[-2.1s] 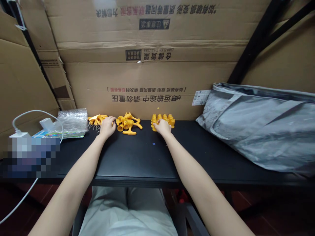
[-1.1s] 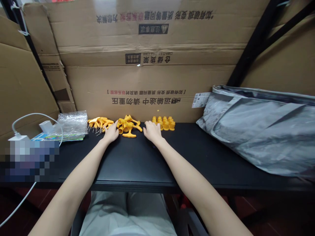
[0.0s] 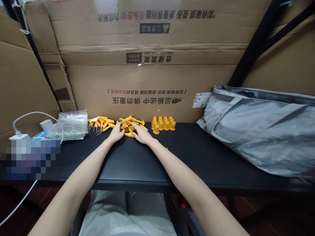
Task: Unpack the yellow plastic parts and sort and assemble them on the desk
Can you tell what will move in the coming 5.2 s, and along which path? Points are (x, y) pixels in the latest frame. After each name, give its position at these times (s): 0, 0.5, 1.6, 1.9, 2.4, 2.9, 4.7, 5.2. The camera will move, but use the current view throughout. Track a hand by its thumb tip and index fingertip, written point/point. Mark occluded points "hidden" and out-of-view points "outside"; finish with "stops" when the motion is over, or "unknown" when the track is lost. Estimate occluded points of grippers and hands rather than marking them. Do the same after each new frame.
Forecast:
yellow T-handle corkscrew: (121, 125) (122, 126) (122, 123) (122, 123) (122, 123) (123, 123) (99, 117) (99, 117)
yellow plastic corkscrew sheath: (130, 128) (134, 130) (133, 126) (133, 126) (133, 125) (134, 124) (163, 127) (162, 128)
left hand: (123, 130)/(124, 123) (123, 130)/(124, 125) (124, 127)/(125, 121) (124, 127)/(125, 121) (124, 127)/(126, 121) (125, 127)/(125, 121) (106, 122)/(105, 118) (103, 123)/(105, 120)
right hand: (132, 132)/(130, 124) (135, 133)/(135, 129) (134, 127)/(133, 125) (134, 128)/(133, 124) (135, 127)/(134, 124) (137, 126)/(134, 123) (165, 120)/(164, 124) (161, 120)/(163, 125)

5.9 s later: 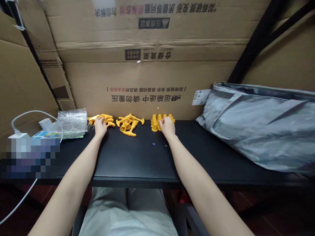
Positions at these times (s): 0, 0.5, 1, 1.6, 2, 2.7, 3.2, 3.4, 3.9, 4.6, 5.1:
yellow plastic corkscrew sheath: hidden hidden hidden hidden (128, 119) (129, 117) (133, 119) (134, 120) (134, 122) stops
left hand: (103, 122)/(106, 118) (107, 124)/(109, 119) (117, 127)/(120, 127) (120, 128)/(123, 128) (119, 129)/(121, 127) (114, 121)/(118, 119) (121, 121)/(125, 116) (124, 122)/(126, 116) (123, 125)/(125, 121) stops
right hand: (159, 121)/(160, 123) (159, 121)/(160, 122) (157, 117)/(156, 118) (133, 132)/(132, 133) (133, 132)/(132, 133) (136, 127)/(132, 123) (138, 122)/(136, 118) (138, 123)/(136, 118) (138, 123)/(135, 119) (136, 126)/(134, 124) (136, 126)/(133, 123)

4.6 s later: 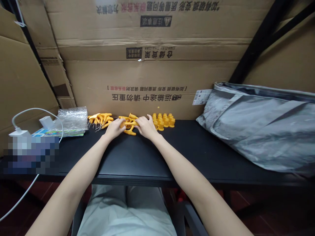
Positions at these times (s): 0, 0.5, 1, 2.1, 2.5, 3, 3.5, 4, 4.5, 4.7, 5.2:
yellow T-handle corkscrew: (123, 123) (123, 123) (118, 119) (100, 116) (100, 114) (101, 115) (101, 115) hidden hidden hidden hidden
yellow plastic corkscrew sheath: (133, 123) (133, 123) (139, 122) (140, 122) (141, 121) (172, 115) (168, 126) stops
yellow T-handle corkscrew: hidden hidden hidden hidden hidden hidden hidden hidden (121, 121) (120, 120) (127, 123)
yellow plastic corkscrew sheath: hidden hidden hidden hidden hidden hidden hidden hidden (127, 122) (128, 121) (134, 123)
left hand: (124, 126)/(126, 122) (125, 126)/(126, 121) (120, 123)/(121, 119) (107, 122)/(105, 116) (107, 122)/(104, 115) (107, 123)/(110, 118) (108, 123)/(108, 118) (119, 124)/(121, 124) (121, 125)/(121, 128) (120, 121)/(120, 124) (130, 122)/(129, 126)
right hand: (136, 125)/(134, 122) (136, 125)/(134, 122) (137, 124)/(135, 121) (137, 124)/(135, 121) (138, 122)/(137, 120) (169, 113)/(172, 113) (169, 125)/(170, 123) (165, 122)/(168, 121) (168, 119)/(168, 118) (158, 114)/(156, 115) (133, 116)/(127, 122)

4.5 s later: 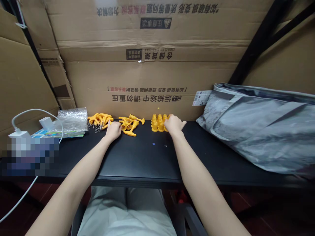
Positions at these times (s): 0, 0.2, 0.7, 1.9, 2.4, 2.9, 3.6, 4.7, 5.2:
yellow T-handle corkscrew: (121, 122) (120, 121) (127, 124) (124, 123) (124, 123) (123, 123) (123, 123) (113, 118) (104, 117)
yellow plastic corkscrew sheath: (127, 123) (128, 122) (134, 124) (135, 123) (135, 125) (134, 124) (135, 124) (140, 122) (141, 123)
left hand: (121, 126)/(121, 129) (120, 122)/(120, 125) (131, 123)/(129, 127) (126, 126)/(126, 121) (126, 127)/(127, 122) (126, 127)/(125, 121) (126, 127)/(125, 121) (114, 121)/(115, 117) (111, 125)/(109, 117)
right hand: (168, 120)/(168, 119) (158, 116)/(156, 116) (134, 117)/(127, 123) (139, 124)/(134, 122) (138, 127)/(134, 124) (138, 125)/(132, 122) (136, 126)/(135, 123) (139, 124)/(138, 122) (139, 124)/(138, 123)

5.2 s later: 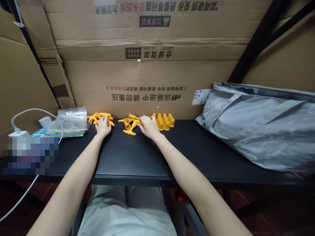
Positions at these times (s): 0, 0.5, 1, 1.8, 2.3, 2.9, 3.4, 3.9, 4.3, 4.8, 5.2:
yellow plastic corkscrew sheath: (140, 122) (171, 110) (173, 126) stops
yellow T-handle corkscrew: (129, 132) (129, 132) (129, 132) (129, 132) (130, 134) (125, 125) (124, 123) stops
left hand: (110, 124)/(109, 116) (112, 127)/(110, 118) (116, 123)/(118, 119) (125, 128)/(127, 130) (132, 132)/(127, 133) (127, 127)/(130, 126) (129, 126)/(129, 120) (127, 128)/(127, 122) (128, 128)/(127, 122) (128, 127)/(126, 121) (124, 126)/(125, 122)
right hand: (138, 123)/(137, 122) (169, 109)/(171, 107) (173, 125)/(175, 121) (148, 117)/(145, 116) (135, 133)/(131, 128) (135, 130)/(132, 127) (138, 124)/(134, 122) (137, 127)/(133, 124) (138, 125)/(135, 122) (138, 124)/(136, 122) (136, 126)/(133, 124)

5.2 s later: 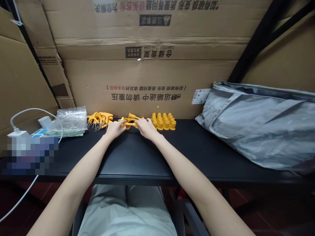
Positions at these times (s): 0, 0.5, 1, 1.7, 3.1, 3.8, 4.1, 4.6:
yellow T-handle corkscrew: (122, 123) (98, 112) (95, 115) (96, 115) (93, 117) stops
yellow plastic corkscrew sheath: (134, 125) (143, 121) (143, 123) (160, 130) (158, 128) stops
yellow T-handle corkscrew with sheath: (135, 117) (135, 117) (135, 117) (135, 117) (135, 118) (131, 115) (129, 118) (128, 121)
left hand: (124, 126)/(125, 121) (105, 117)/(104, 112) (108, 122)/(99, 115) (105, 120)/(99, 115) (105, 119)/(101, 115) (122, 122)/(125, 113) (125, 123)/(127, 115) (123, 124)/(125, 120)
right hand: (136, 126)/(133, 123) (143, 123)/(141, 121) (141, 125)/(142, 122) (160, 127)/(160, 120) (126, 122)/(126, 116) (136, 115)/(132, 113) (133, 121)/(129, 120) (134, 124)/(131, 121)

